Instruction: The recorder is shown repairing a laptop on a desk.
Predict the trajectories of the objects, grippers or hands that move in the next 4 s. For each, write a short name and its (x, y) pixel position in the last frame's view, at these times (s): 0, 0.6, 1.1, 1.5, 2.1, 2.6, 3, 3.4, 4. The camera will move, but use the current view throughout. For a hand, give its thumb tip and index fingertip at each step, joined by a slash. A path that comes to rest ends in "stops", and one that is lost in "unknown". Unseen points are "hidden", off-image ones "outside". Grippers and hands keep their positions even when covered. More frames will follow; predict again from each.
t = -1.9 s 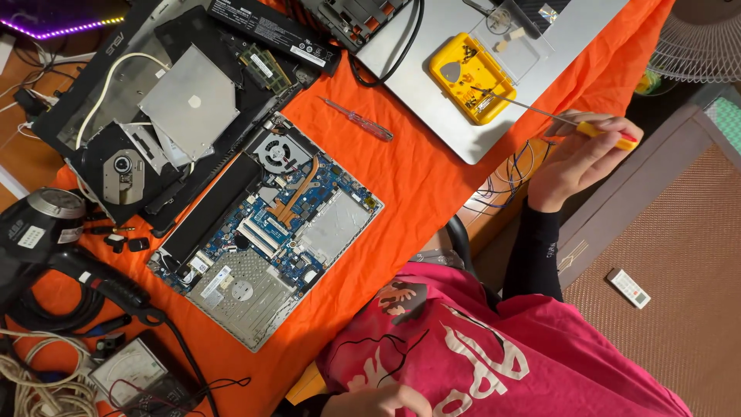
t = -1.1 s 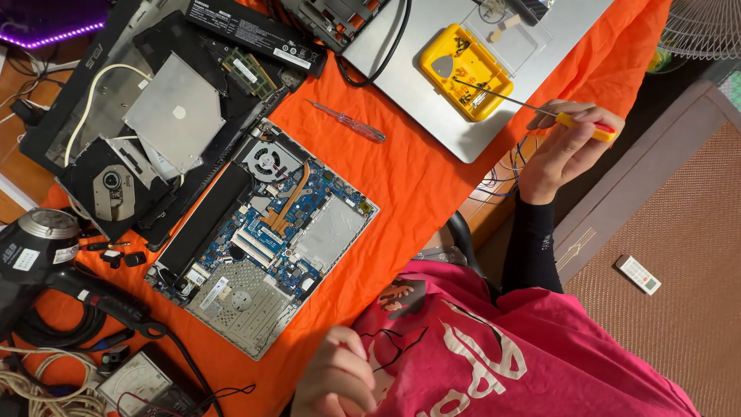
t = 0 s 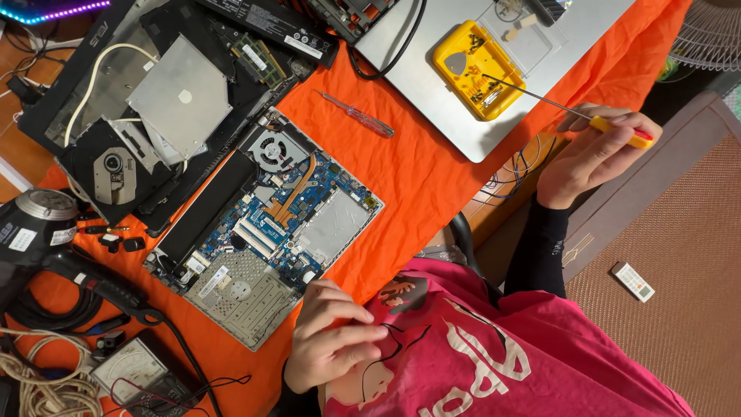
yellow-handled screwdriver: (595, 122) (570, 89) (495, 76) (353, 58) (333, 79) (334, 76) (338, 71) (336, 71) (328, 73)
left hand: (384, 362)/(382, 333) (388, 268)/(349, 218) (390, 217)/(332, 171) (393, 216)/(337, 167) (392, 215)/(340, 165) (390, 217)/(337, 167) (392, 217)/(338, 166) (391, 215)/(339, 163) (388, 210)/(338, 158)
right hand: (628, 134)/(618, 120) (626, 113)/(593, 120) (541, 72)/(515, 79) (389, 34)/(378, 38) (359, 45)/(349, 56) (361, 42)/(351, 53) (367, 34)/(354, 46) (361, 34)/(351, 43) (343, 37)/(335, 43)

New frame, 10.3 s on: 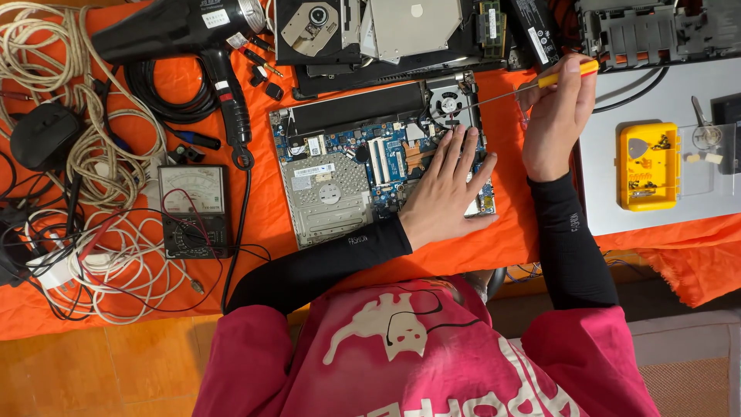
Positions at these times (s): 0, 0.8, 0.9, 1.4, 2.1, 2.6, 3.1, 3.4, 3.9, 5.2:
yellow-handled screwdriver: (536, 83) (529, 100) (528, 101) (521, 105) (475, 58) (477, 79) (469, 90) (474, 94) (483, 84) (492, 81)
right hand: (575, 65)/(557, 71) (565, 85)/(552, 89) (565, 87)/(553, 93) (551, 92)/(547, 97) (446, 82)/(442, 38) (472, 88)/(449, 41) (470, 97)/(451, 63) (481, 101)/(456, 63) (488, 90)/(468, 59) (499, 92)/(475, 51)

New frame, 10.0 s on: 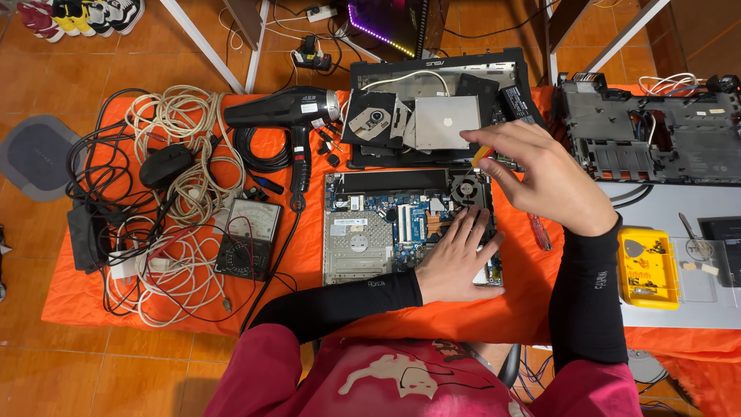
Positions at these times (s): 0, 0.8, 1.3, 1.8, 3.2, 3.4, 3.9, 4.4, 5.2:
right hand: (477, 167)/(466, 135) (477, 164)/(466, 141) (478, 163)/(466, 138) (475, 166)/(462, 143) (476, 168)/(465, 150) stops

